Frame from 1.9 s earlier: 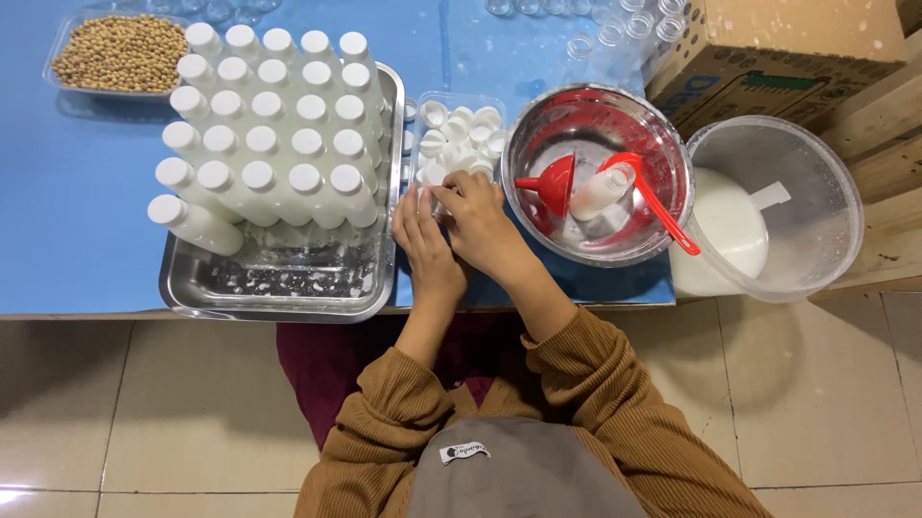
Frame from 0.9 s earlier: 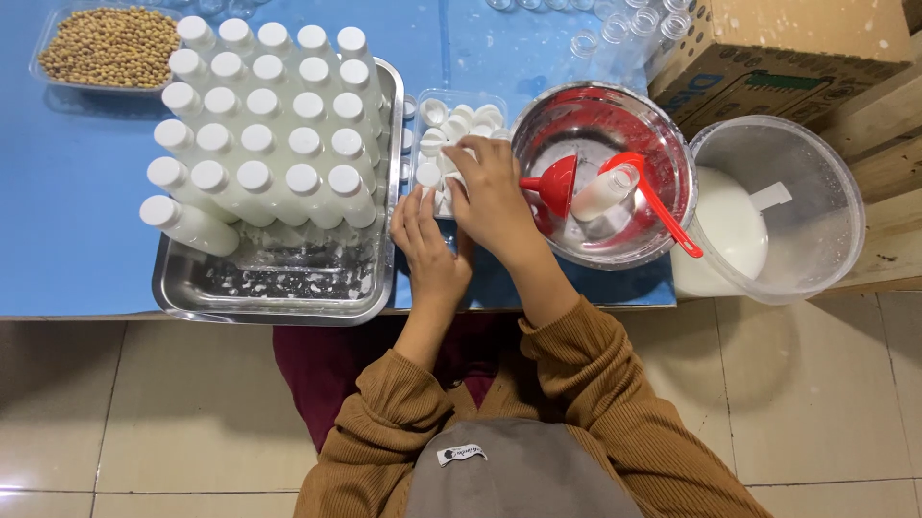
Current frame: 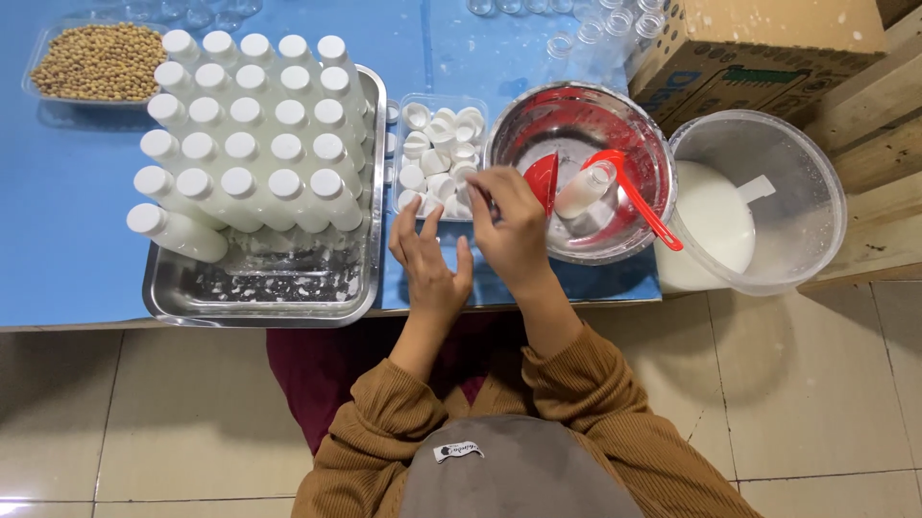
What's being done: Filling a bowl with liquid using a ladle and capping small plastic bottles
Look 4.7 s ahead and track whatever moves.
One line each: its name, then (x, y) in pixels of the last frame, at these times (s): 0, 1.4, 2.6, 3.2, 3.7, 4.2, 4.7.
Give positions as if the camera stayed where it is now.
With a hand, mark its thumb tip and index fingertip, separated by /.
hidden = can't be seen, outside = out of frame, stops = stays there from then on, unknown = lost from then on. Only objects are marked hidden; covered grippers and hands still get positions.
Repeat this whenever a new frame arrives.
white bottle cap: (470, 193) (637, 273) (592, 195) stops
small plastic bottle of white liquid: (582, 190) (588, 183) (576, 208) (575, 209) (580, 208) stops
left hand: (460, 236)/(441, 208) (611, 189)/(601, 156) (588, 217)/(590, 185) (586, 214)/(589, 188) (585, 208)/(592, 189) stops
right hand: (472, 185)/(465, 179) (645, 280)/(648, 258) (589, 202)/(604, 185) (590, 199)/(600, 198) (587, 199)/(607, 203) (585, 197)/(606, 179) (585, 206)/(602, 175)

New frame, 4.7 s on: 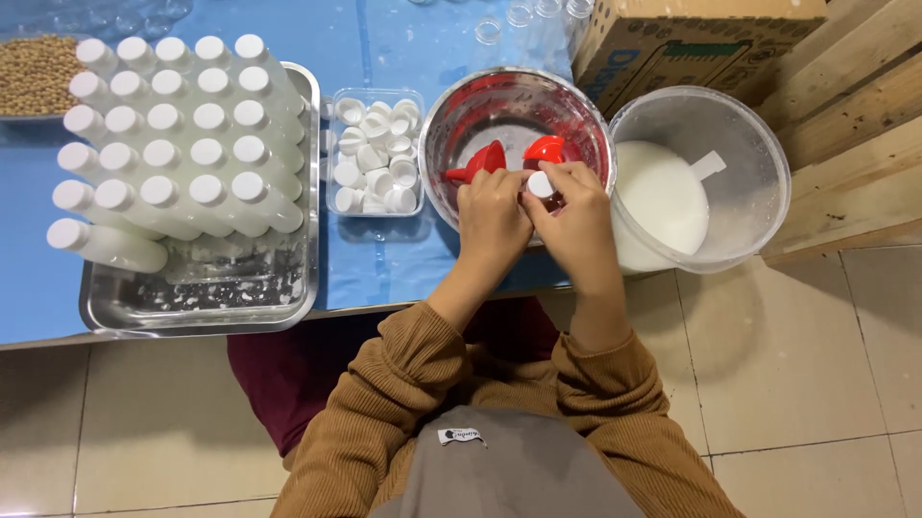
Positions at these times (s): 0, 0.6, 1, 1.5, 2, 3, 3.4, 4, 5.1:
white bottle cap: (542, 184) (536, 185) (341, 221) (159, 247) (153, 230) (153, 211) stops
small plastic bottle of white liquid: (532, 199) (531, 198) (345, 233) (171, 268) (169, 250) (194, 229) stops
small clear plastic bottle: (487, 46) (487, 46) (487, 46) (487, 46) (487, 46) (487, 46) (487, 46) (514, 39) (572, 160)
left hand: (522, 199)/(531, 179) (534, 198)/(532, 166) (359, 234)/(320, 208) (176, 260)/(143, 249) (186, 252)/(133, 238) (298, 206)/(277, 184) (511, 91)/(504, 74) (522, 52)/outside (582, 170)/(582, 128)
right hand: (525, 196)/(538, 164) (515, 190)/(530, 165) (313, 236)/(322, 201) (133, 269)/(135, 235) (147, 247)/(135, 220) (315, 219)/(306, 202) (526, 97)/(521, 81) (525, 48)/(524, 17) (581, 182)/(584, 140)

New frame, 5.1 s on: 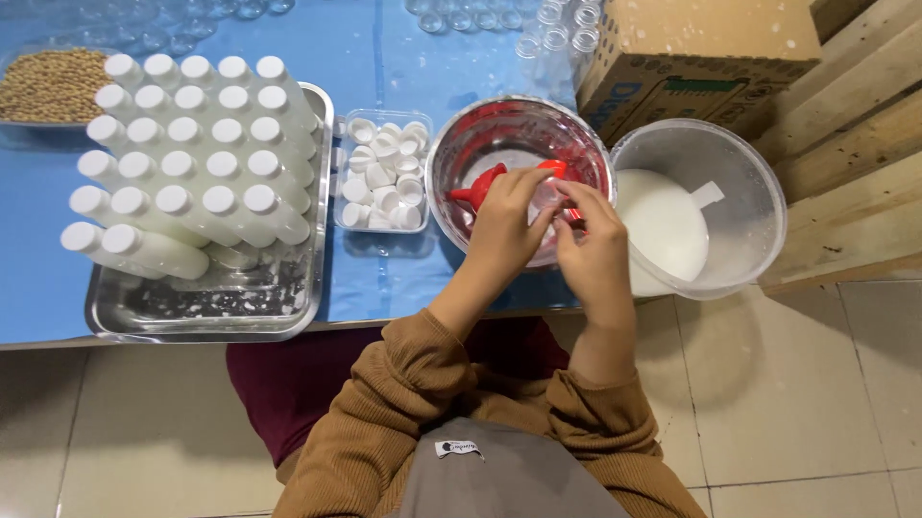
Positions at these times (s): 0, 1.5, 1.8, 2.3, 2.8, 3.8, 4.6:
small clear plastic bottle: (545, 200) (538, 225) (538, 225) (538, 225) hidden hidden hidden
red plastic funnel: (483, 187) (523, 154) (547, 176) (551, 183) (554, 184) (560, 194) (565, 193)
red plastic ladle: (563, 193) (576, 218) (593, 214) (679, 204) (624, 220) hidden (634, 254)
left hand: (557, 208)/(555, 169) (478, 161)/(484, 194) (504, 172)/(507, 206) (519, 178)/(514, 207) (532, 156)/(514, 178) (542, 161)/(518, 190) (549, 162)/(523, 194)
right hand: (554, 221)/(555, 182) (606, 226)/(599, 225) (628, 223)/(615, 218) (739, 230)/(723, 219) (657, 223)/(648, 223) (668, 255)/(668, 252) (640, 246)/(648, 261)

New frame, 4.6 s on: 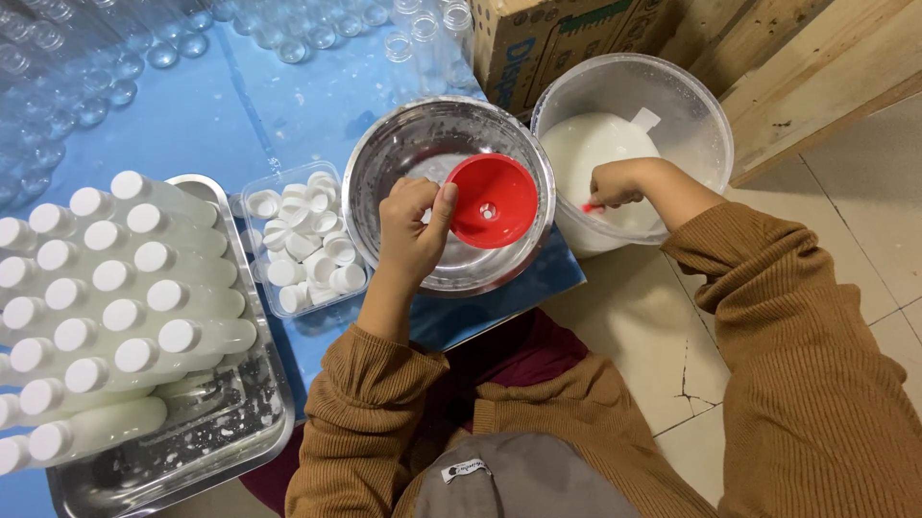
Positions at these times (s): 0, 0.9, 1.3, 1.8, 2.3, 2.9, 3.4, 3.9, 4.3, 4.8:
red plastic ladle: (589, 207) (592, 199) (593, 195) (591, 204) (591, 193) (591, 180) (599, 173) (617, 171) (653, 156) (645, 165)
right hand: (592, 200)/(605, 212) (630, 171)/(633, 169) (602, 196)/(610, 202) (596, 198)/(607, 212) (636, 189)/(636, 186) (595, 186)/(606, 186) (611, 172)/(615, 169) (650, 177)/(655, 188) (679, 175)/(675, 155) (655, 166)/(651, 163)

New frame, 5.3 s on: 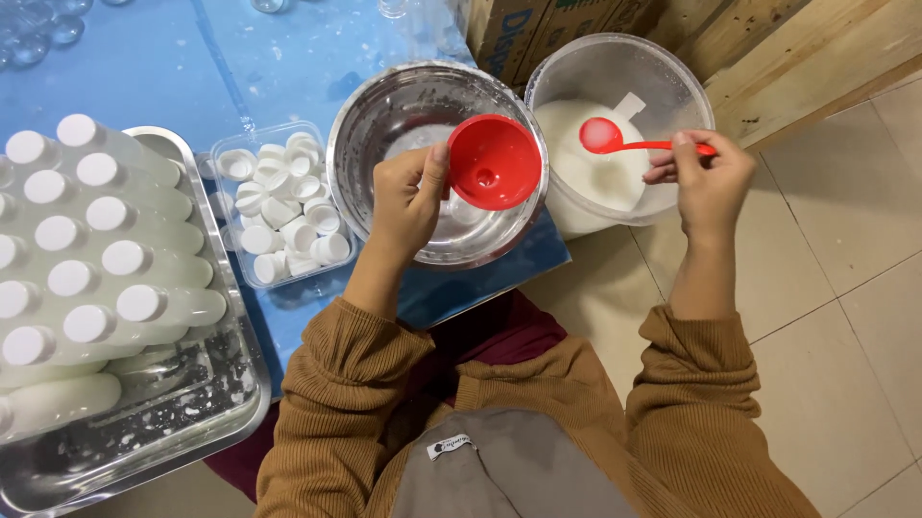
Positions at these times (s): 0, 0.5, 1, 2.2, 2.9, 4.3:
red plastic ladle: (638, 144) (670, 138) (574, 185) (635, 146) (654, 146) (568, 166)
right hand: (681, 136)/(674, 134) (768, 148)/(738, 148) (646, 218)/(630, 201) (638, 134)/(644, 135) (713, 135)/(702, 142) (631, 230)/(624, 213)

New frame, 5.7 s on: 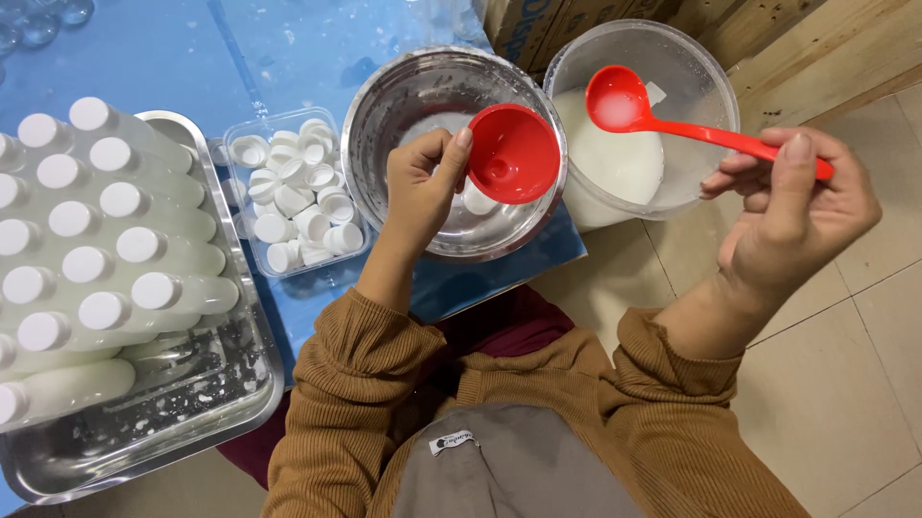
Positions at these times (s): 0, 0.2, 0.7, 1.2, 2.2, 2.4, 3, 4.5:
red plastic ladle: (689, 131) (655, 144) (586, 175) (628, 146) (664, 142) (681, 131) (617, 160) (649, 135)
right hand: (799, 135)/(763, 139) (776, 170)/(744, 165) (642, 243)/(650, 219) (684, 223)/(682, 213) (703, 141)/(696, 132) (737, 136)/(731, 128) (692, 209)/(690, 188) (696, 133)/(682, 124)

